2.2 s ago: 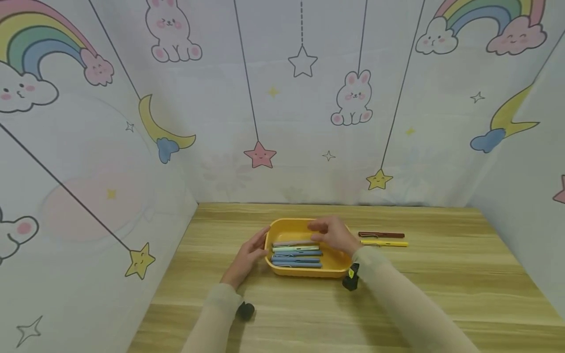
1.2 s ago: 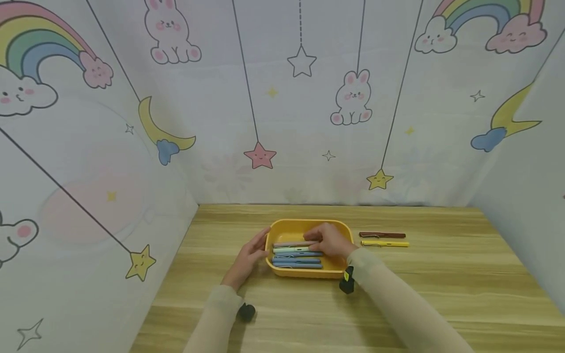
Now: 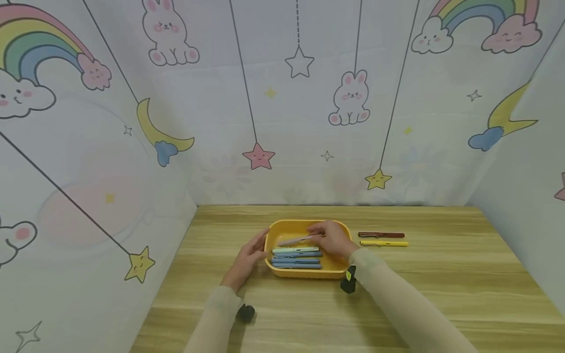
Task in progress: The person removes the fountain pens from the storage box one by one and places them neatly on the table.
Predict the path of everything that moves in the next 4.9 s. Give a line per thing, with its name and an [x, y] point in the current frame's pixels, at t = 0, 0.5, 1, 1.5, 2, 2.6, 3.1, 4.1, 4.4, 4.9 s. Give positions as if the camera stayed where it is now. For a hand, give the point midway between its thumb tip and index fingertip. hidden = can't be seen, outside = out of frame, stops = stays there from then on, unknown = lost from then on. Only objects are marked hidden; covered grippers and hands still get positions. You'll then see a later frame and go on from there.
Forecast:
pale pink fountain pen: [300, 239] [302, 235] [301, 235] [302, 235] [309, 233] [325, 230] [337, 229] [367, 229] [375, 232] [384, 239]
right hand: [303, 234] [304, 234] [305, 233] [307, 234] [314, 231] [330, 227] [343, 226] [373, 225] [382, 228] [390, 235]

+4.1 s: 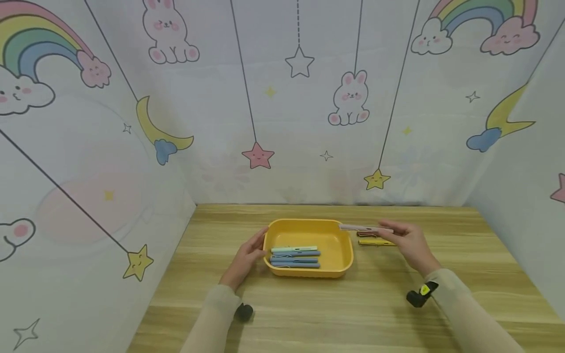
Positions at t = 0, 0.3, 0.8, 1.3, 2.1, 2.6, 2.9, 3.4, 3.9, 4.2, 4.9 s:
pale pink fountain pen: [365, 228] [375, 232] [385, 238] [386, 247] [386, 252] stops
right hand: [371, 224] [381, 228] [388, 235] [388, 242] [390, 246] stops

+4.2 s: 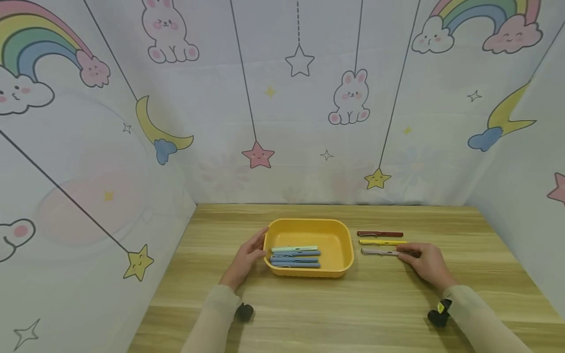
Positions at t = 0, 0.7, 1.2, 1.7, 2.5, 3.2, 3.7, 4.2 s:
right hand: [390, 250] [391, 249] [393, 246] [393, 236] [358, 229] [325, 225] [310, 227] [302, 235]

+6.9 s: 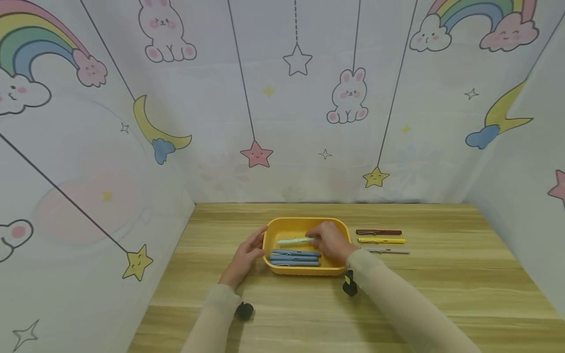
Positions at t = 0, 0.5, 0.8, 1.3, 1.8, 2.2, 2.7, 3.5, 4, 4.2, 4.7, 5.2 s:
mint green fountain pen: [299, 240] [300, 236] [301, 233] [302, 232] [303, 233] [308, 230] [317, 230] [337, 229] [349, 230] [353, 231] [369, 234] [384, 240]
right hand: [303, 238] [304, 233] [305, 231] [307, 231] [308, 230] [313, 225] [321, 225] [342, 225] [353, 226] [358, 228] [373, 231] [387, 236]

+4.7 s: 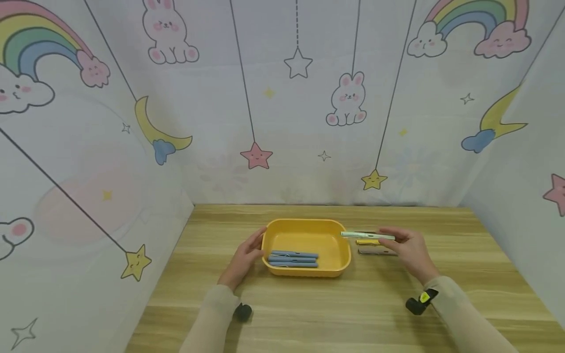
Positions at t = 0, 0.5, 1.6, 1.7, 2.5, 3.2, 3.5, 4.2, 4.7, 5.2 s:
mint green fountain pen: [367, 235] [382, 241] [392, 257] [392, 260] [390, 260] [390, 260] [390, 260] [391, 261] [397, 261] [397, 261]
right hand: [372, 232] [385, 238] [390, 254] [390, 256] [388, 259] [386, 259] [387, 259] [387, 259] [383, 250] [361, 237]

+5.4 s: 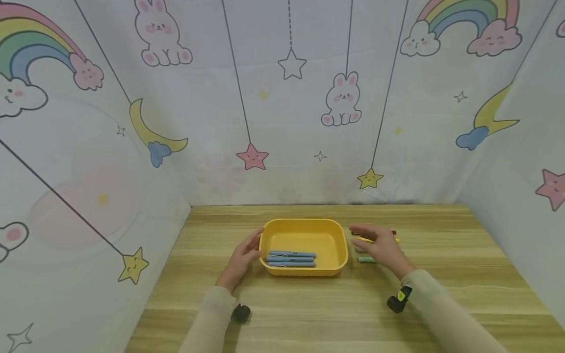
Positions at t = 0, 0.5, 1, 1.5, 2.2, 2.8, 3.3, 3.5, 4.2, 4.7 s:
right hand: [345, 233] [325, 233] [323, 234] [319, 234] [301, 239] [297, 248] [299, 249] [299, 249] [300, 248] [301, 242]

